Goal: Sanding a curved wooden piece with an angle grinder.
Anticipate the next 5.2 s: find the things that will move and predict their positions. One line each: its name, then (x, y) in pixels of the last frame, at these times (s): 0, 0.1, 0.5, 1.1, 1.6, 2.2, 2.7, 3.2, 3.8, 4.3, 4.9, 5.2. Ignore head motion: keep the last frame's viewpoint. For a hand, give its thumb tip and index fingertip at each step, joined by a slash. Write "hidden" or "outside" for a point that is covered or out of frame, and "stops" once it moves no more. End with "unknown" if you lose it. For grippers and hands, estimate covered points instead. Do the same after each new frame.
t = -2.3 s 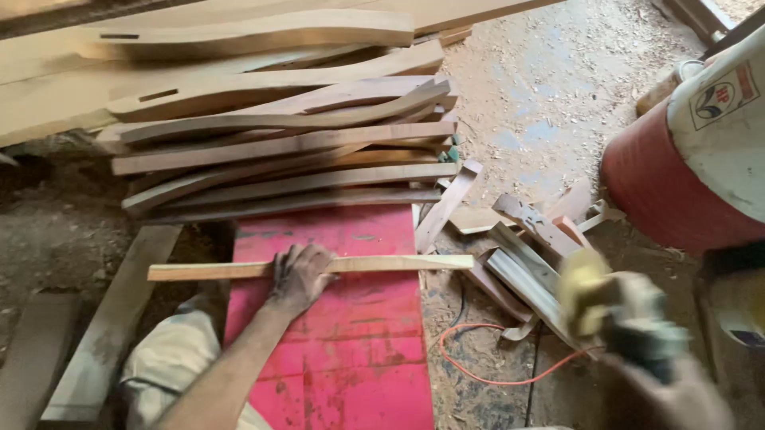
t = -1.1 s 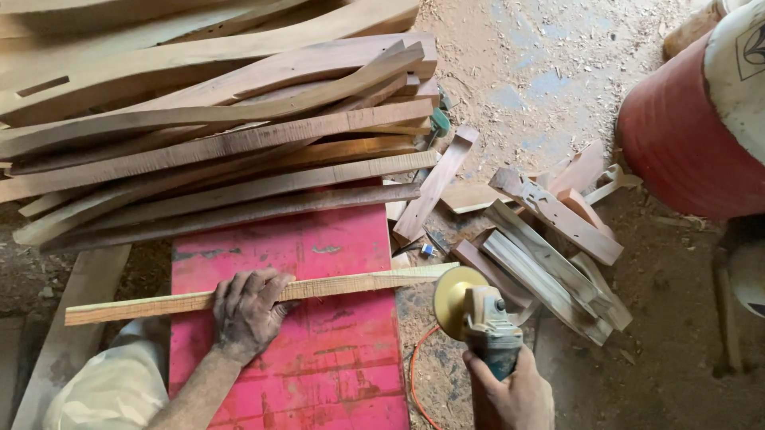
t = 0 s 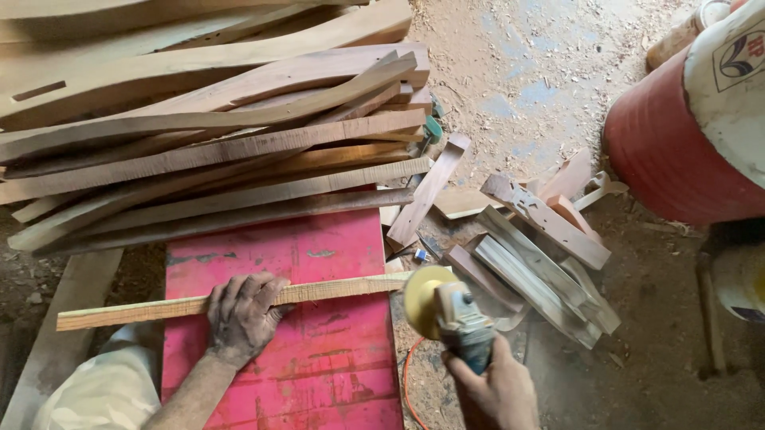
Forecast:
curved pale wooden strip: (258, 297) (260, 296) (257, 294) (256, 294) (255, 293) (253, 295) (255, 296) (253, 297) (268, 289) (284, 283) stops
angle grinder with yellow disc: (454, 317) (476, 314) (472, 322) (473, 320) (453, 316) (428, 317) (393, 339) (407, 331) (498, 325) (446, 320) (463, 313) (360, 335)
left hand: (291, 303)/(284, 282) (291, 302)/(284, 282) (281, 298)/(285, 280) (280, 298)/(285, 279) (293, 298)/(283, 279) (284, 299)/(283, 280) (289, 302)/(283, 279) (288, 301)/(281, 281) (307, 302)/(301, 271) (230, 304)/(228, 281) stops
right hand: (452, 358)/(486, 341) (469, 347)/(499, 338) (462, 360)/(494, 349) (464, 354)/(501, 347) (446, 357)/(484, 348) (419, 354)/(456, 334) (389, 389)/(425, 338) (403, 376)/(441, 351) (493, 359)/(513, 359) (439, 361)/(476, 343) (452, 348)/(489, 338) (355, 387)/(401, 336)

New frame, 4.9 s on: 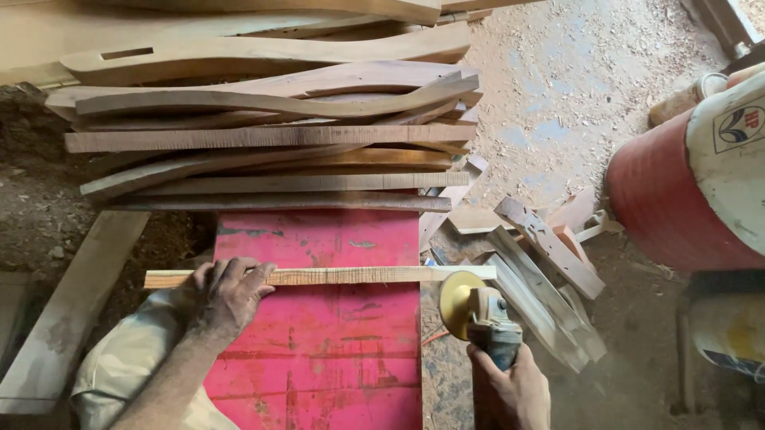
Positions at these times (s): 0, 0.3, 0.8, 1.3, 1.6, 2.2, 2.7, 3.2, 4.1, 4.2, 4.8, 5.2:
curved pale wooden strip: (322, 276) (322, 276) (319, 277) (319, 278) (319, 279) (317, 280) (316, 279) (316, 278) (308, 293) stops
angle grinder with yellow disc: (484, 320) (398, 328) (482, 320) (468, 317) (454, 318) (475, 315) (485, 313) (461, 324) (359, 342) (362, 342) (359, 336) (440, 326)
left hand: (272, 291)/(273, 266) (267, 289)/(273, 268) (268, 293)/(271, 268) (266, 291)/(270, 268) (266, 291)/(270, 269) (262, 290)/(266, 269) (262, 289)/(266, 269) (261, 289)/(266, 269) (223, 321)/(233, 292) (223, 322)/(233, 291) (217, 322)/(228, 294) (213, 317)/(233, 295)
right hand: (474, 350)/(505, 345) (394, 374)/(435, 333) (472, 351)/(503, 348) (465, 353)/(493, 342) (453, 354)/(483, 339) (471, 346)/(498, 342) (481, 341)/(504, 341) (455, 357)/(482, 350) (358, 397)/(408, 337) (353, 399)/(400, 340) (355, 388)/(400, 333) (427, 366)/(470, 349)

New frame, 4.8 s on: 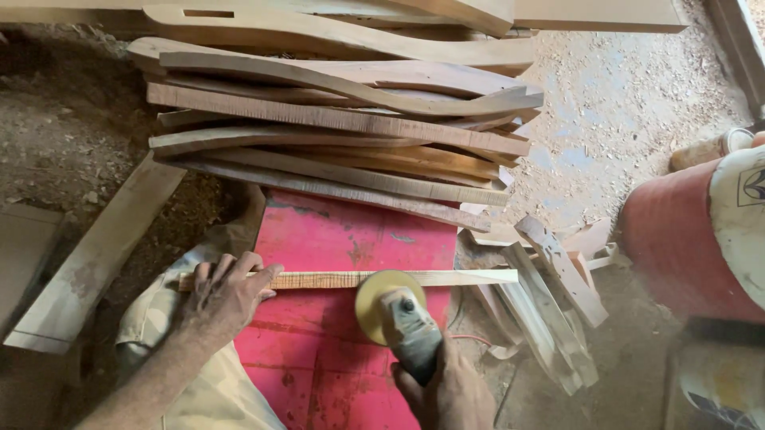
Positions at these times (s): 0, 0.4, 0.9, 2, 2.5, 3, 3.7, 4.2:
curved pale wooden strip: (347, 279) (348, 283) (346, 284) (346, 285) (349, 285) (287, 285) (303, 309) (309, 305)
angle grinder with yellow disc: (404, 324) (475, 326) (472, 326) (475, 328) (560, 320) (523, 361) (438, 330) hidden
left hand: (265, 293)/(278, 268) (259, 288)/(279, 269) (266, 297)/(277, 270) (264, 302)/(277, 271) (264, 302)/(277, 271) (200, 311)/(187, 277) (250, 338)/(249, 303) (265, 336)/(257, 308)
right hand: (399, 372)/(442, 327) (462, 361)/(499, 352) (458, 366)/(487, 352) (474, 365)/(500, 354) (558, 339)/(557, 348) (516, 398)/(528, 378) (432, 374)/(468, 328) unknown

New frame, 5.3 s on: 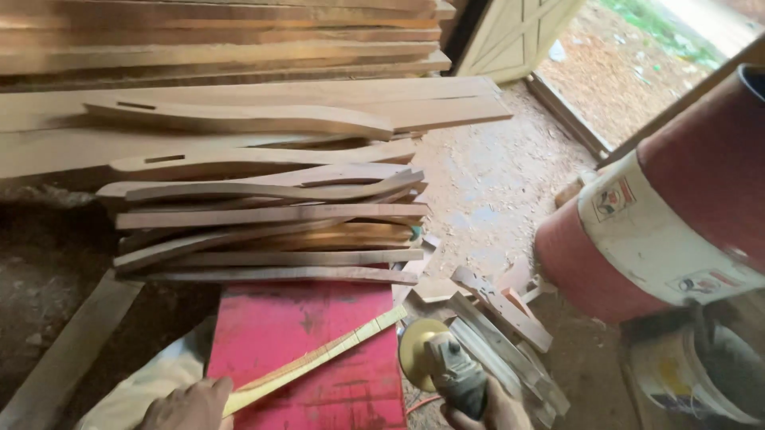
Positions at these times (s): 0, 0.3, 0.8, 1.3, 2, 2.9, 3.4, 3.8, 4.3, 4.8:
curved pale wooden strip: (281, 376) (270, 375) (246, 394) (234, 396) (230, 399) (239, 394) (236, 386) (237, 394) stops
angle grinder with yellow disc: (446, 367) (440, 327) (425, 364) (379, 364) (406, 342) (392, 354) (441, 335) (403, 356) (340, 386) (392, 362)
left hand: (230, 409)/(226, 388) (235, 414)/(230, 376) (235, 416)/(229, 382) (230, 417)/(227, 380) (229, 419)/(223, 385) (224, 420)/(224, 382) (244, 402)/(241, 366) outside/(193, 403) stops
right hand: (450, 409)/(472, 368) (448, 369)/(468, 324) (421, 395)/(450, 373) (382, 400)/(408, 360) (396, 377)/(420, 348) (393, 387)/(421, 356) (438, 363)/(466, 357) (394, 399)/(419, 369) (341, 427)/(360, 381) (375, 411)/(404, 385)

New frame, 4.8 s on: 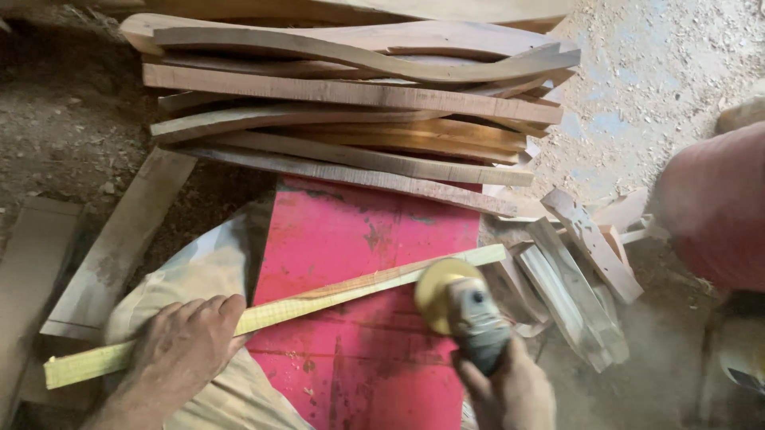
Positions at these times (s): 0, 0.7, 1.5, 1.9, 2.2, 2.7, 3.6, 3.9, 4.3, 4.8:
angle grinder with yellow disc: (467, 315) (452, 321) (534, 295) (500, 316) (432, 319) (449, 317) (501, 294) (420, 320) (513, 308) (516, 303)
left hand: (245, 341)/(234, 314) (245, 342)/(233, 315) (242, 341)/(233, 313) (254, 337)/(241, 312) (241, 328)/(234, 310) (241, 332)/(235, 313) (229, 321)/(227, 314) (232, 327)/(230, 313) (233, 334)/(230, 315) (234, 337)/(229, 314)
right hand: (438, 365)/(476, 342) (449, 362)/(484, 330) (523, 333)/(561, 333) (491, 353)/(526, 341) (426, 368)/(454, 332) (422, 368)/(456, 334) (454, 343)/(494, 318) (414, 368)/(449, 323) (478, 347)/(509, 328) (486, 345)/(525, 325)

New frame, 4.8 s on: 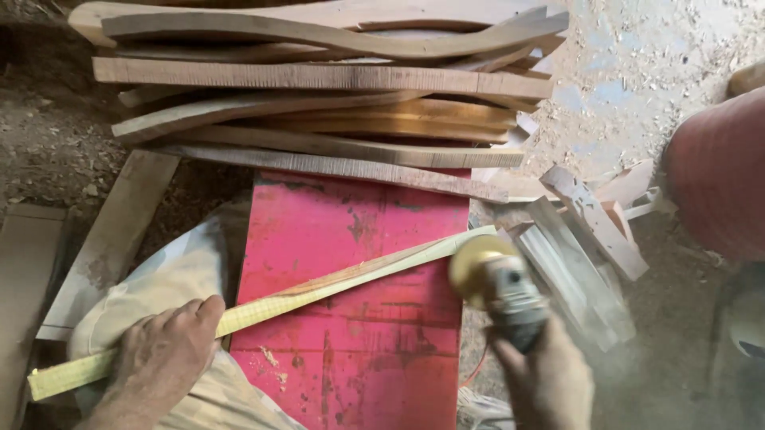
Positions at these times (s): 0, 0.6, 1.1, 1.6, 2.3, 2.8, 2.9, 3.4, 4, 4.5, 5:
curved pale wooden strip: (269, 306) (267, 304) (268, 304) (265, 306) (304, 294) (305, 292) (303, 296) (301, 292) (304, 293) (299, 297) (298, 295)
angle grinder with yellow disc: (504, 290) (507, 272) (482, 295) (548, 285) (425, 312) (395, 323) (420, 318) (397, 315) (383, 330) (360, 330) (371, 324)
left hand: (215, 337)/(207, 314) (209, 335)/(203, 314) (207, 322)/(207, 311) (210, 328)/(205, 312) (211, 342)/(199, 317) (201, 330)/(195, 318) (200, 332)/(197, 316) (194, 329)/(190, 318) (196, 331)/(193, 319) (197, 331)/(189, 324) (199, 335)/(193, 318)
right hand: (474, 335)/(515, 313) (495, 315)/(541, 310) (465, 340)/(500, 315) (526, 325)/(567, 321) (422, 361)/(455, 338) (382, 381)/(413, 326) (396, 367)/(428, 318) (385, 373)/(410, 326) (376, 392)/(399, 334) (361, 392)/(396, 332) (375, 373)/(407, 322)

